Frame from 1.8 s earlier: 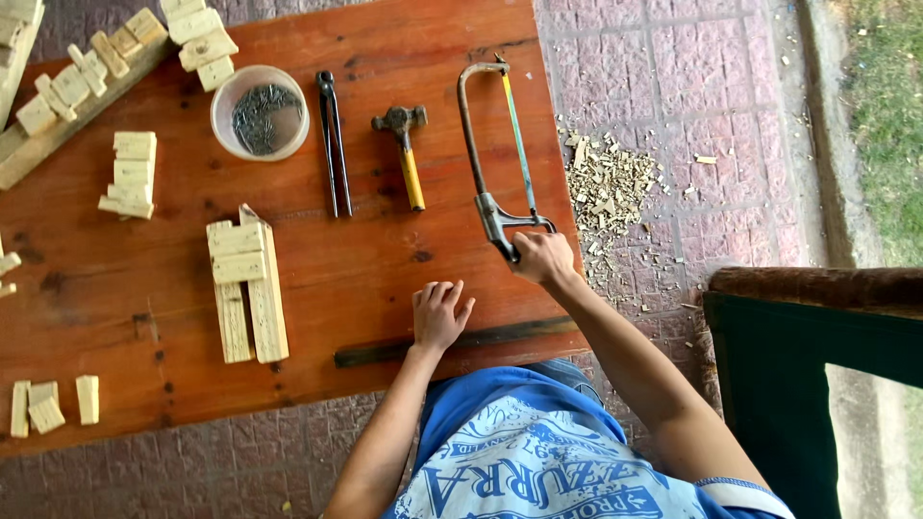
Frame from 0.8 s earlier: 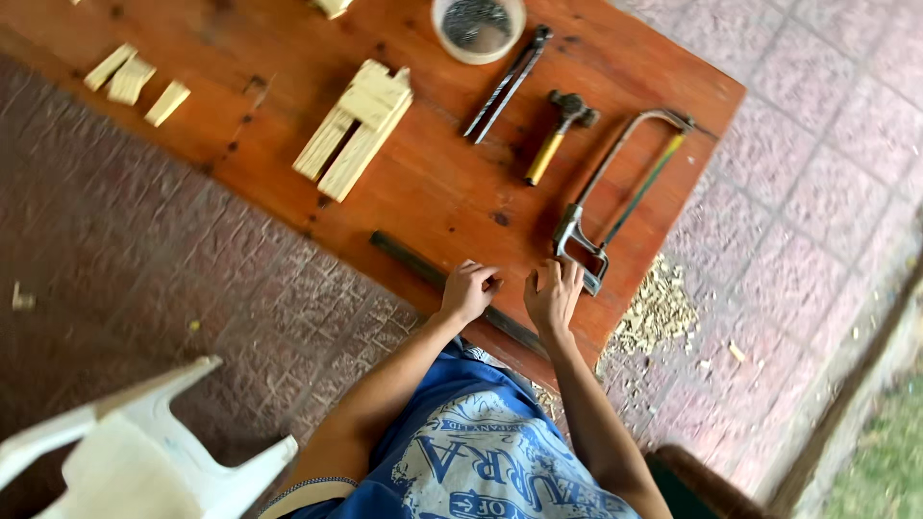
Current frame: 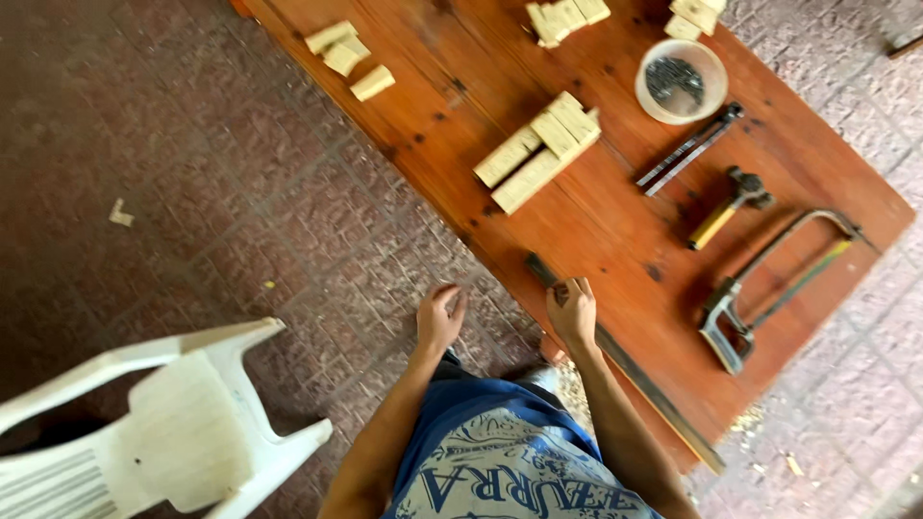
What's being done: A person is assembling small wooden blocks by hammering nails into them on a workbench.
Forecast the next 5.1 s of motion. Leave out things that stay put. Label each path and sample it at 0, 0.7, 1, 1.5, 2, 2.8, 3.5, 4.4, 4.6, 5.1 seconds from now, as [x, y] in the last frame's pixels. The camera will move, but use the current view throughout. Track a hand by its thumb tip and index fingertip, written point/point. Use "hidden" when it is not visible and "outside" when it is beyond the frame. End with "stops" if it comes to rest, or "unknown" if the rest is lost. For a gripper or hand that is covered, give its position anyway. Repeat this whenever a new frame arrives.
small wooden slat: [372, 82] [372, 82] [372, 82] [381, 87] [457, 101] [541, 144] stops
left hand: [465, 294]/[462, 287] [362, 207]/[361, 200] [359, 129]/[358, 122] [356, 90]/[359, 95] [426, 89]/[442, 80] [521, 126]/[525, 121] [551, 103]/[560, 95] [651, 94]/[666, 67] [643, 99]/[665, 69] [637, 106]/[662, 75]
right hand: [551, 291]/[555, 288] [432, 195]/[434, 191] [424, 138]/[426, 134] [396, 92]/[404, 76] [446, 119]/[466, 110] [540, 163]/[551, 152] [563, 165]/[568, 158] [680, 76]/[687, 71] [666, 94]/[670, 93] [658, 110]/[661, 108]

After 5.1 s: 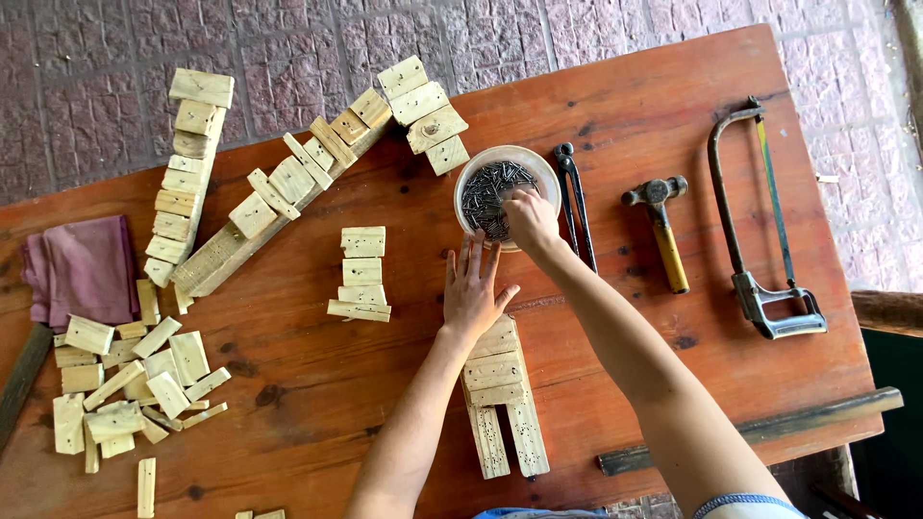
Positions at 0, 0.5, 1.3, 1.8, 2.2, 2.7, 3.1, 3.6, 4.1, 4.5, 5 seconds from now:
yellow-handled hammer: [663, 231] [663, 231] [663, 231] [663, 231] [663, 231] [663, 231] [663, 231] [663, 231] [663, 231] [654, 221] [729, 327]
small steel nail: hidden [534, 299] [515, 401] [510, 402] [506, 406] [507, 405] [520, 410] hidden hidden hidden hidden
left hand: [519, 287]/[499, 242] [510, 329]/[501, 303] [529, 445]/[514, 415] [526, 448]/[512, 411] [526, 448]/[512, 413] [527, 450]/[513, 414] [535, 456]/[519, 414] [637, 445]/[623, 403] [674, 365]/[661, 341] [687, 368]/[661, 336] [673, 366]/[660, 348]
right hand: [507, 218]/[507, 213] [535, 298]/[532, 292] [517, 402]/[518, 397] [515, 402]/[512, 401] [514, 410]/[508, 409] [514, 414]/[506, 410] [546, 439]/[535, 430] [638, 422]/[631, 412] [695, 300]/[701, 298] [648, 256]/[672, 249] [718, 356]/[707, 351]

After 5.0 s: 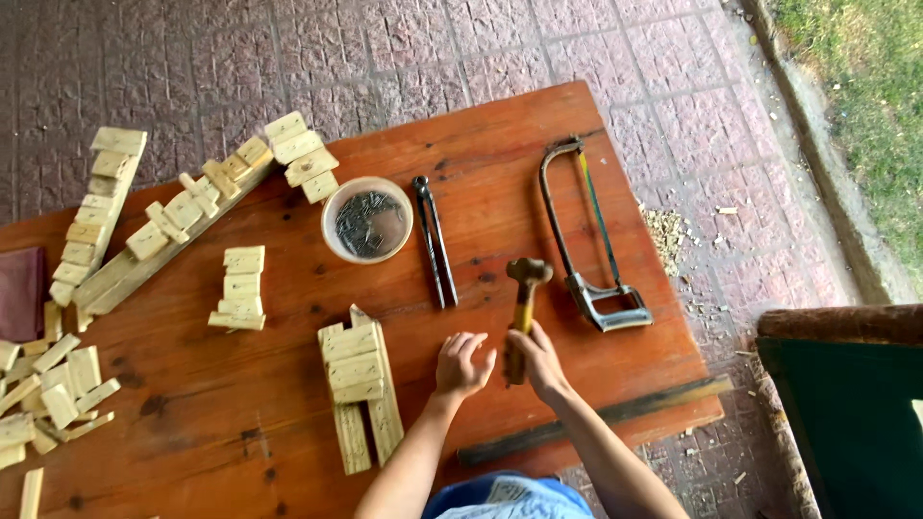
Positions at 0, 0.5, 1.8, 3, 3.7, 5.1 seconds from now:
yellow-handled hammer: [524, 310] [465, 400] [391, 416] [397, 415] [390, 416] [429, 424]
left hand: [494, 352]/[488, 338] [379, 442]/[376, 430] [367, 434]/[347, 409] [367, 433]/[347, 407] [358, 431]/[337, 404] [376, 434]/[361, 400]
right hand: [509, 332]/[507, 331] [453, 430]/[459, 438] [397, 445]/[407, 450] [405, 445]/[415, 447] [393, 449]/[405, 453] [424, 457]/[434, 460]

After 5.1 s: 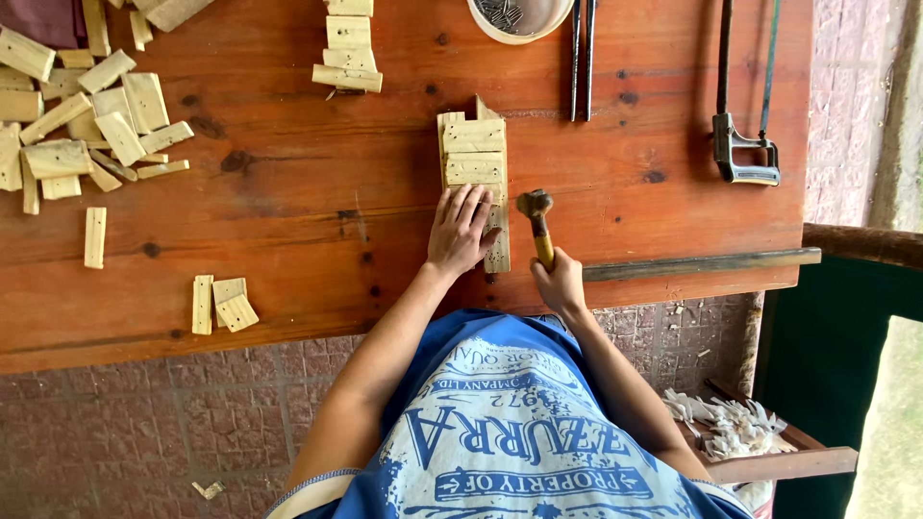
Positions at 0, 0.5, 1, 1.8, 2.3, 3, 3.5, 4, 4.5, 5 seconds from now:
yellow-handled hammer: [541, 235] [544, 226] [596, 181] [650, 68] stops
left hand: [503, 230]/[492, 193] [512, 228]/[498, 191] [585, 210]/[588, 180] [610, 139]/[595, 116] [608, 142]/[592, 117] [520, 73]/[503, 40] [532, 47]/[509, 13] [525, 50]/[507, 13] [527, 53]/[507, 16] [436, 131]/[423, 117]
right hand: [534, 263]/[542, 268] [542, 252]/[546, 259] [599, 211]/[601, 203] [650, 94]/[675, 70] [647, 110]/[671, 76] [550, 103]/[550, 95] [518, 6]/[511, 1] [513, 15]/[509, 7] [508, 41]/[520, 32] [557, 106]/[553, 104]

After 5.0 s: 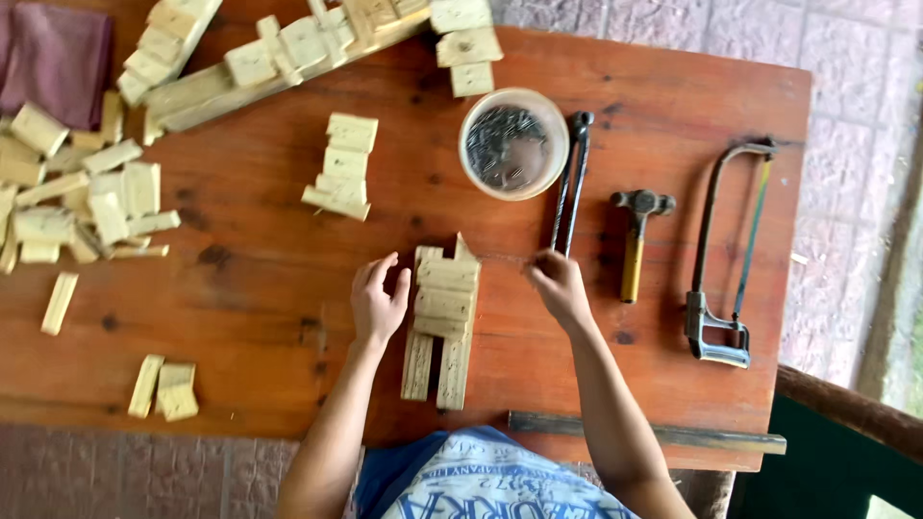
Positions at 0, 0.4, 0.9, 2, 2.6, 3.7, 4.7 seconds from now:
yellow-handled hammer: [636, 241] [636, 241] [636, 241] [636, 241] [636, 241] [636, 241] [651, 255]
small steel nail: [525, 268] [466, 367] [420, 326] [415, 328] [418, 328] hidden hidden
left hand: [407, 271]/[397, 254] [420, 332]/[406, 312] [419, 339]/[405, 313] [418, 338]/[405, 314] [419, 337]/[406, 313] [593, 326]/[599, 317] [615, 317]/[611, 294]
right hand: [527, 271]/[524, 266] [468, 366]/[471, 359] [426, 327]/[424, 323] [417, 331]/[413, 327] [420, 331]/[417, 330] [610, 342]/[609, 335] [633, 277]/[644, 267]

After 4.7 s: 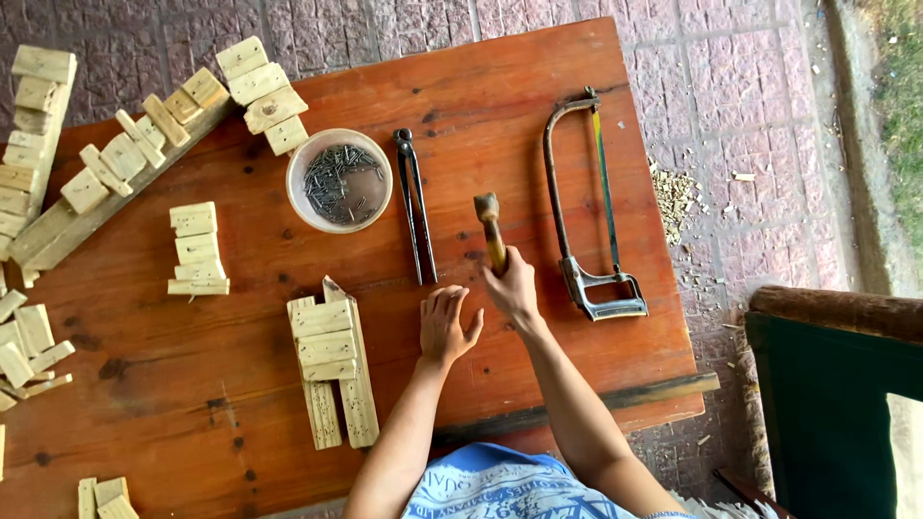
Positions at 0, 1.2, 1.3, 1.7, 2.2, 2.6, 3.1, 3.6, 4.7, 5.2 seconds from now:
yellow-handled hammer: [495, 242] [337, 401] [336, 400] [337, 395] [337, 393] [338, 391] [338, 392] [338, 392] [345, 384] [368, 403]
left hand: [480, 312]/[467, 291] [314, 393]/[278, 385] [314, 393]/[285, 388] [314, 392]/[288, 392] [315, 393]/[292, 388] [316, 393]/[292, 387] [318, 390]/[293, 386] [319, 389]/[294, 386] [314, 390]/[290, 386] [309, 393]/[290, 387]
right hand: [484, 268]/[496, 255] [344, 430]/[352, 425] [342, 430]/[349, 422] [351, 424]/[354, 415] [349, 423]/[352, 415] [350, 422]/[350, 412] [353, 422]/[356, 411] [355, 424]/[360, 413] [356, 415]/[356, 405] [379, 435]/[382, 424]

